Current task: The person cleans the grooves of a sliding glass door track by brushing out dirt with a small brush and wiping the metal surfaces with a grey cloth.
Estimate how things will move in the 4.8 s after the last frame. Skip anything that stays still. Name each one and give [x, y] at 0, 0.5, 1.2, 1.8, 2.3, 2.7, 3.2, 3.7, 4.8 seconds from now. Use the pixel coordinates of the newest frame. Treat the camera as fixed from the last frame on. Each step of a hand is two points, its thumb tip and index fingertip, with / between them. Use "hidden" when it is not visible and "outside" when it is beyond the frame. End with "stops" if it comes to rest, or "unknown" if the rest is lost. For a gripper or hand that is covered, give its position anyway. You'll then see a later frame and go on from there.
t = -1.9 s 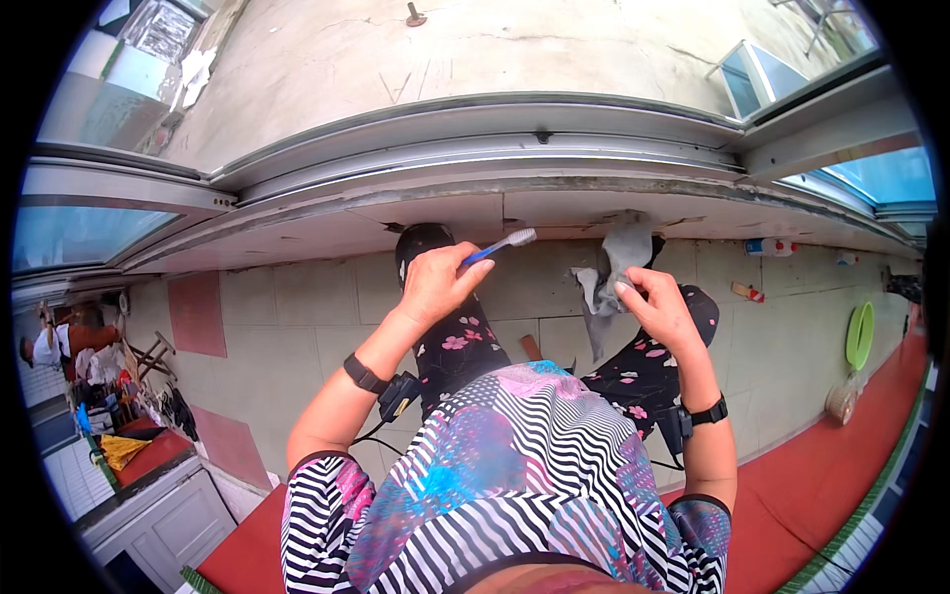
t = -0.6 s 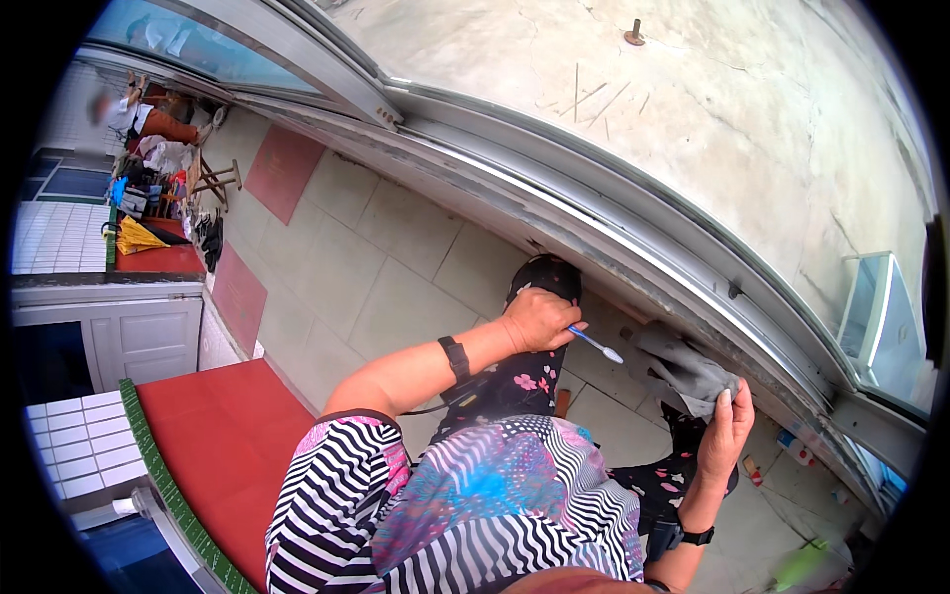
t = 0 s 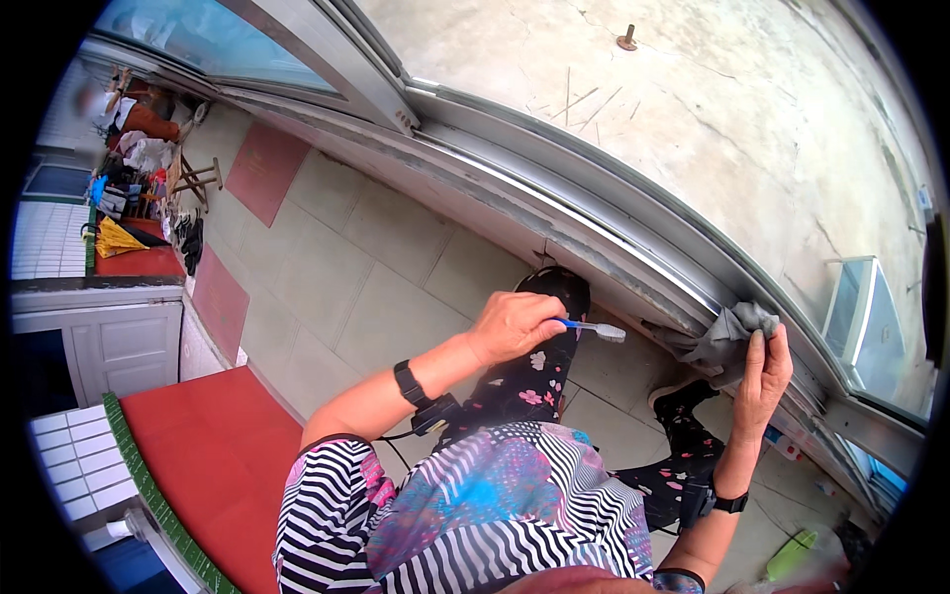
blue and white toothbrush: [580, 325] [376, 129] [394, 123] [388, 115] [430, 126] [571, 196] [569, 203] [475, 155] [543, 183]
left hand: [566, 328]/[553, 318] [344, 129]/[345, 119] [366, 128]/[353, 126] [380, 117]/[386, 118] [412, 123]/[415, 109] [542, 187]/[548, 183] [538, 190]/[543, 192] [448, 148]/[455, 151] [514, 170]/[521, 173]
right hand: [755, 335]/[753, 322] [748, 322]/[744, 313] [741, 323]/[743, 321] [738, 321]/[741, 315] stops

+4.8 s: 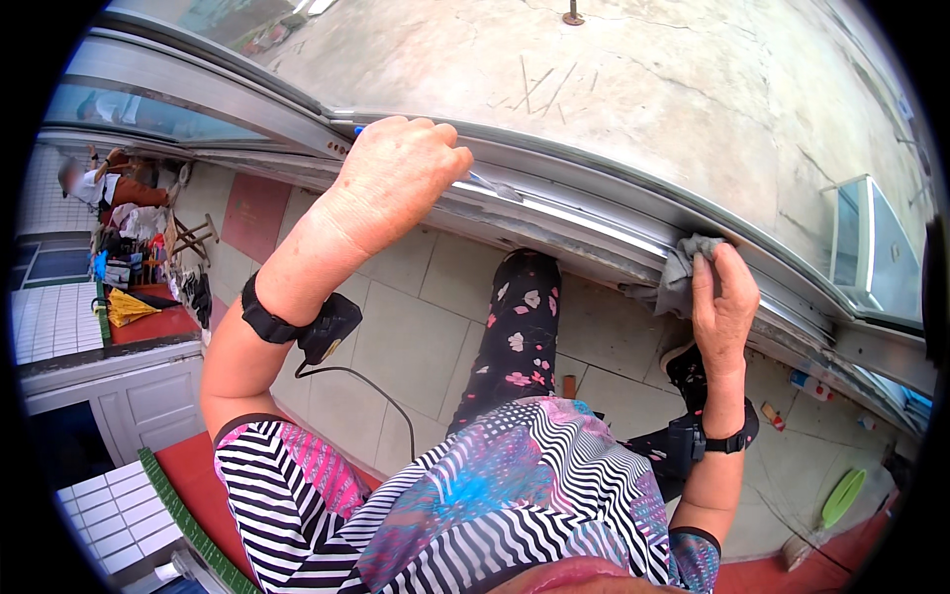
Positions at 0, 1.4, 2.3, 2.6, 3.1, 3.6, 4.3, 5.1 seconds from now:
blue and white toothbrush: [463, 174] [369, 156] [443, 225] [542, 260] [639, 418] [669, 369] [561, 253] [404, 164]
grey cloth: [680, 275] [677, 279] [680, 280] [661, 327] [615, 441] [597, 404] hidden hidden
left hand: [434, 169]/[441, 170] [355, 172]/[351, 174] [432, 247]/[440, 255] [522, 285]/[536, 287] [632, 431]/[633, 424] [660, 388]/[668, 377] [550, 329]/[558, 325] [602, 350]/[589, 348]
right hand: [699, 257]/[703, 254] [699, 255]/[705, 253] [710, 247]/[713, 244] [709, 311]/[693, 308] [682, 402]/[681, 397] [623, 410]/[631, 389] [599, 296]/[584, 254] [458, 189]/[411, 163]

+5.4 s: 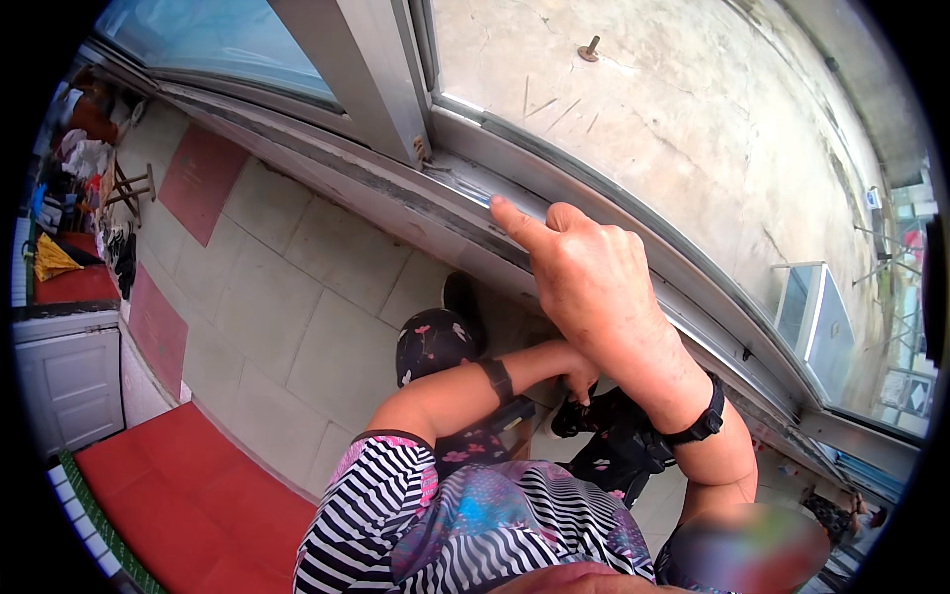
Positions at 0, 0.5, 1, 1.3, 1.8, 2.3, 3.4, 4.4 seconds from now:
blue and white toothbrush: [487, 202] [549, 235] [589, 258] [585, 256] [516, 205] [502, 210] [626, 282] [617, 258]
right hand: [550, 254]/[508, 204] [613, 297]/[566, 237] [653, 315]/[609, 259] [654, 319]/[605, 255] [596, 269]/[536, 204] [559, 297]/[519, 208] [690, 343]/[650, 283] [668, 305]/[631, 256]

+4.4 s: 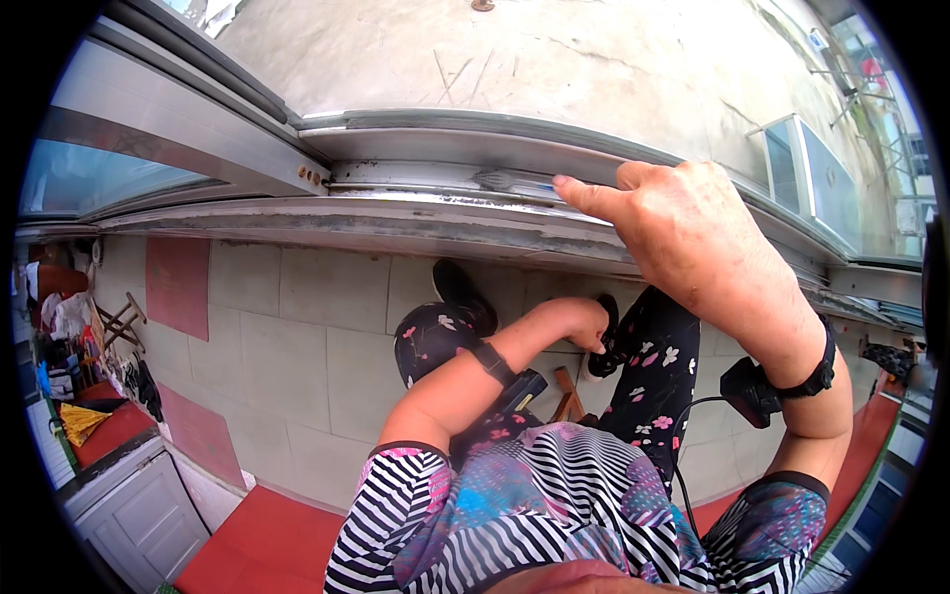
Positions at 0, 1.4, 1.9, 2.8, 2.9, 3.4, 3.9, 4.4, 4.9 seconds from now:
blue and white toothbrush: [552, 189] [687, 227] [598, 200] [621, 218] [652, 221] [709, 217] [698, 234] [742, 240] [746, 248]
left hand: [597, 356]/[588, 344] [605, 356]/[592, 344] [601, 346]/[590, 336] [605, 340]/[589, 332] stops
right hand: [630, 215]/[565, 181] [765, 256]/[713, 214] [667, 224]/[617, 190] [688, 232]/[644, 210] [719, 245]/[676, 216] [777, 255]/[735, 215] [759, 263]/[728, 233] [798, 280]/[772, 243] [799, 270]/[771, 248]

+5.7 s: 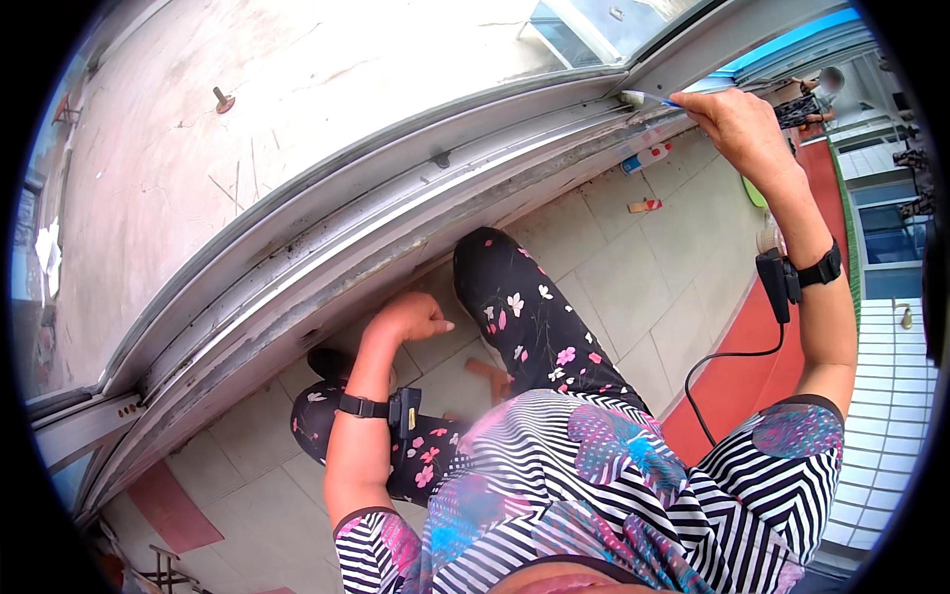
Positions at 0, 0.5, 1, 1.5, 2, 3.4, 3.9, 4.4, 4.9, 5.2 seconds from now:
blue and white toothbrush: [667, 101] [652, 104] [635, 101] [644, 102] [652, 102] hidden [651, 106] [658, 92] [643, 99] [651, 102]
right hand: [697, 112]/[680, 94] [679, 107]/[675, 107] [658, 110]/[658, 110] [660, 118]/[658, 117] [680, 108]/[662, 99] [649, 92]/[649, 93] [674, 100]/[668, 103] [685, 82]/[671, 80] [669, 91]/[664, 91] [672, 103]/[661, 102]

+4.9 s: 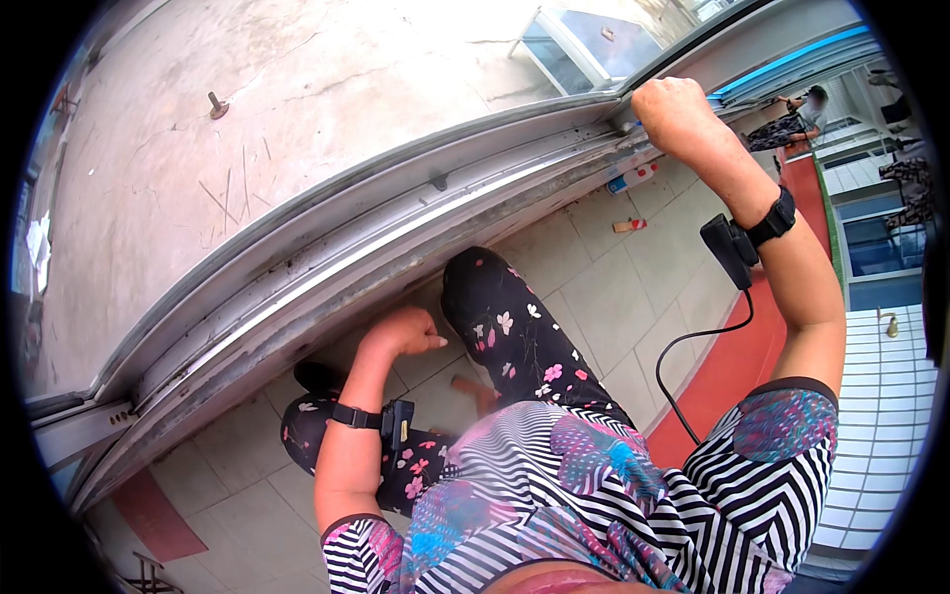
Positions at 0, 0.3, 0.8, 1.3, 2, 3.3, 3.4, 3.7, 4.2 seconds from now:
blue and white toothbrush: [634, 123] [642, 127] [656, 123] [635, 131] [631, 133] [643, 133] [637, 133] [641, 140] [636, 132]
right hand: [660, 116]/[655, 115] [662, 128]/[652, 126] [676, 124]/[665, 117] [656, 142]/[650, 135] [658, 147]/[651, 149] [667, 141]/[655, 136] stops

